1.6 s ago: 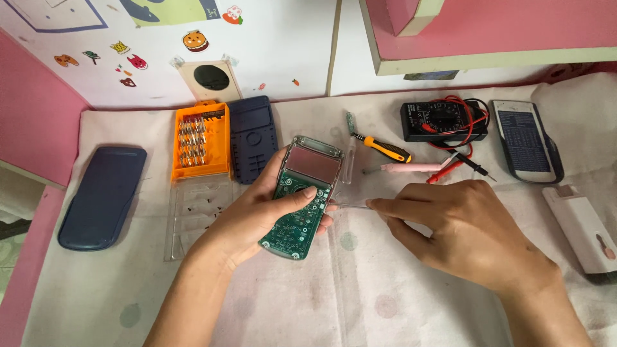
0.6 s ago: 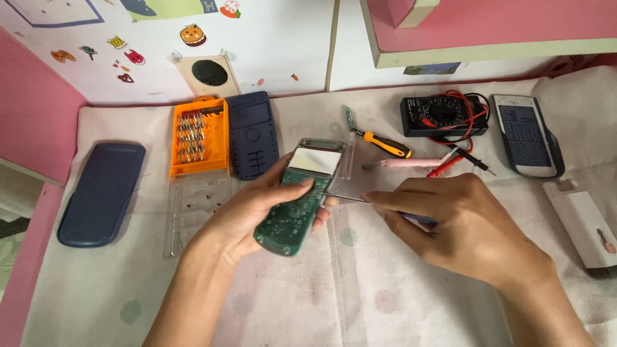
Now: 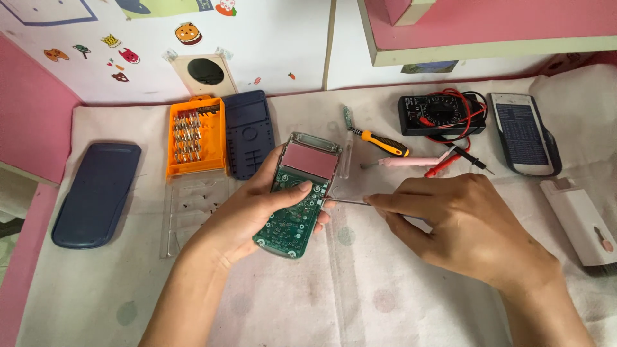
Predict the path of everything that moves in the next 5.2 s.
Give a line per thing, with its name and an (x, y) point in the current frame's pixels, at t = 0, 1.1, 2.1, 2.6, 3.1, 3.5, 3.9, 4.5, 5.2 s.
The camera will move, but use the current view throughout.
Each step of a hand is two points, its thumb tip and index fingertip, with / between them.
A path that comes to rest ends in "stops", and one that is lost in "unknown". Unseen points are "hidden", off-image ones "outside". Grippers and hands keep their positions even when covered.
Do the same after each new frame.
blue-handled screwdriver: (388, 207) (384, 206) (391, 209) (389, 213) (385, 209) (384, 211) (379, 205) (371, 206) (366, 204)
left hand: (310, 188)/(312, 152) (307, 185)/(303, 151) (306, 183)/(312, 149) (310, 188)/(306, 154) (307, 183)/(307, 147) (306, 185)/(301, 149) (302, 187)/(296, 145) (300, 183)/(292, 144) (299, 185)/(291, 151)
right hand: (386, 210)/(370, 202) (377, 206)/(366, 202) (386, 210)/(368, 200) (387, 216)/(371, 209) (381, 209)/(367, 201) (374, 211)/(361, 204) (377, 204)/(359, 197) (363, 209)/(351, 198) (363, 207)/(345, 199)

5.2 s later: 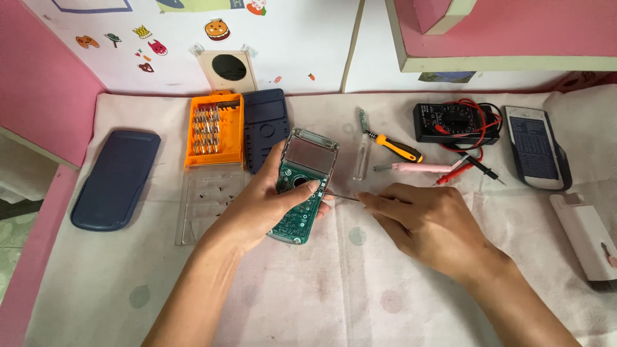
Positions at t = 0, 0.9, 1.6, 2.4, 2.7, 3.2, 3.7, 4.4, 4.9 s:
opened calculator with green circuit board: (304, 186) (301, 184) (302, 183) (302, 180) (310, 179) (311, 178) (172, 116) (75, 117) (270, 145)
blue-handled screwdriver: (380, 205) (378, 206) (382, 205) (400, 197) (396, 188) (365, 194) (310, 171) (227, 210) (374, 156)
left hand: (315, 183)/(307, 149) (317, 184)/(305, 144) (319, 182)/(311, 146) (317, 174)/(315, 145) (299, 196)/(321, 138) (298, 200)/(308, 125) (160, 106)/(170, 77) (38, 95)/(52, 82) (230, 119)/(290, 111)
right hand: (376, 208)/(359, 199) (365, 207)/(353, 195) (368, 206)/(357, 193) (391, 203)/(376, 195) (395, 195)/(388, 203) (307, 206)/(307, 201) (271, 185)/(278, 191) (210, 226)/(212, 225) (362, 165)/(353, 167)

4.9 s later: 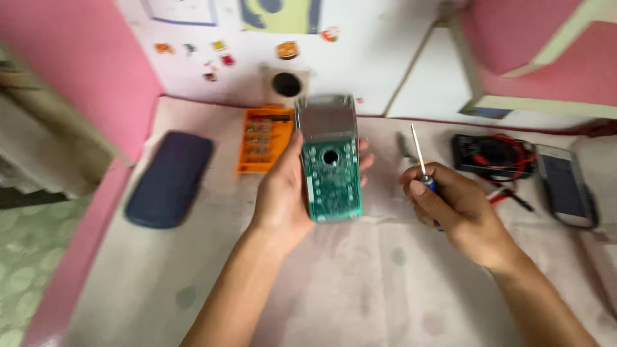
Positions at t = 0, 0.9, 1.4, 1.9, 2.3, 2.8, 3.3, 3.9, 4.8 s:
opened calculator with green circuit board: (330, 159) (401, 255) (353, 204) (351, 203) (349, 204) (351, 204) (352, 204) (354, 210) (347, 210)
blue-handled screwdriver: (426, 178) (446, 182) (442, 190) (434, 208) (438, 221) (437, 220) (434, 225) (440, 224) (434, 225)
left hand: (299, 132)/(351, 130) (413, 220)/(410, 216) (366, 179)/(359, 159) (363, 178)/(360, 164) (367, 188)/(360, 164) (369, 188)/(360, 165) (370, 193)/(362, 166) (373, 203)/(366, 161) (368, 197)/(365, 167)
right hand: (414, 185)/(403, 187) (415, 185)/(408, 192) (443, 196)/(419, 193) (431, 215)/(411, 206) (429, 227)/(412, 217) (432, 225)/(413, 213) (430, 230)/(412, 219) (425, 226)/(406, 213) (433, 232)/(415, 221)

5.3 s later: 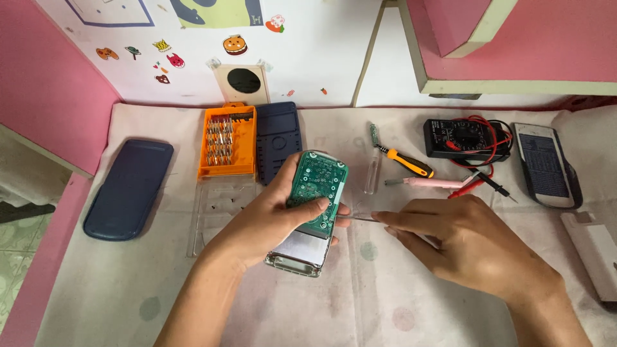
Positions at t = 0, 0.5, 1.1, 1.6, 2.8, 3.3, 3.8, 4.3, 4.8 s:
blue-handled screwdriver: (395, 225) (393, 225) (390, 222) (391, 222) (394, 222) (400, 225) (404, 224) (412, 200) (405, 194)
left hand: (328, 201)/(327, 167) (327, 216)/(328, 169) (328, 220)/(328, 181) (327, 220)/(328, 178) (331, 217)/(331, 175) (335, 213)/(334, 174) (337, 213)/(336, 173) (331, 205)/(330, 166) (322, 189)/(336, 167)
right hand: (393, 233)/(375, 221) (387, 231)/(368, 220) (383, 226)/(367, 218) (379, 228)/(361, 219) (378, 231)/(363, 224) (389, 232)/(368, 223) (392, 231)/(372, 225) (405, 207)/(389, 192) (373, 207)/(373, 201)

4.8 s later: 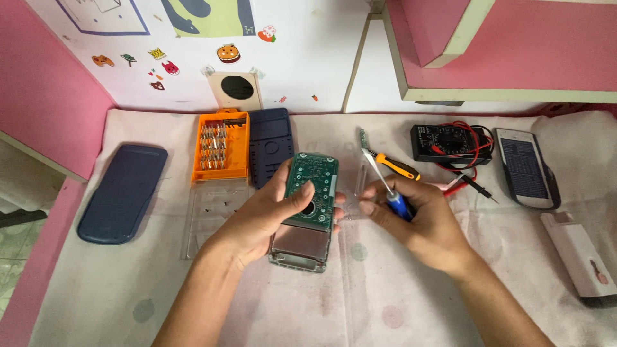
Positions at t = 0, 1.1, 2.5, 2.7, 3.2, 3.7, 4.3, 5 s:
opened calculator with green circuit board: (306, 212) (181, 161) (330, 185) (350, 210) (350, 237) (341, 220) (343, 222) (334, 203)
blue-handled screwdriver: (392, 195) (308, 201) (417, 194) (428, 177) (395, 169) (404, 179) (407, 175) (379, 223)
left hand: (312, 189)/(326, 168) (150, 115)/(177, 112) (270, 170)/(286, 162) (276, 183)/(312, 184) (357, 212)/(364, 210) (326, 178)/(354, 186) (328, 180)/(362, 188) (307, 170)/(333, 175)
right hand: (363, 207)/(362, 201) (279, 224)/(285, 224) (388, 201)/(382, 204) (407, 185)/(400, 191) (372, 176)/(375, 188) (367, 189)/(370, 169) (370, 184)/(370, 181) (336, 245)/(335, 207)

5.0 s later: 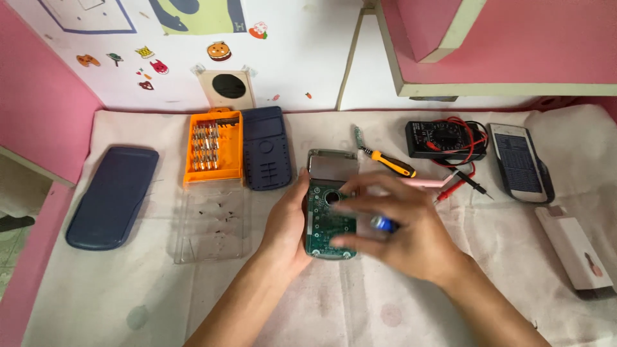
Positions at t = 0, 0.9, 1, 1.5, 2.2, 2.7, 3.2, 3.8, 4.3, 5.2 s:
opened calculator with green circuit board: (332, 203) (315, 195) (315, 195) (311, 194) (304, 190) (303, 189) (306, 184) (306, 185) (306, 173) (314, 172)
blue-handled screwdriver: (379, 223) (347, 269) (348, 270) (343, 268) (338, 270) (335, 269) (352, 265) (386, 199) (394, 204) (399, 209)
left hand: (304, 170)/(330, 174) (280, 170)/(328, 167) (282, 170)/(327, 167) (276, 171)/(327, 168) (267, 168)/(317, 152) (266, 167)/(316, 149) (266, 164)/(319, 144) (269, 159)/(321, 146) (302, 160)/(301, 138) (331, 188)/(317, 139)
right hand: (335, 246)/(334, 208) (323, 246)/(329, 231) (326, 248)/(327, 233) (320, 242)/(325, 229) (325, 241)/(324, 229) (320, 241)/(323, 226) (321, 245)/(334, 225) (366, 203)/(366, 203) (395, 211)/(382, 196) (405, 199)/(390, 214)

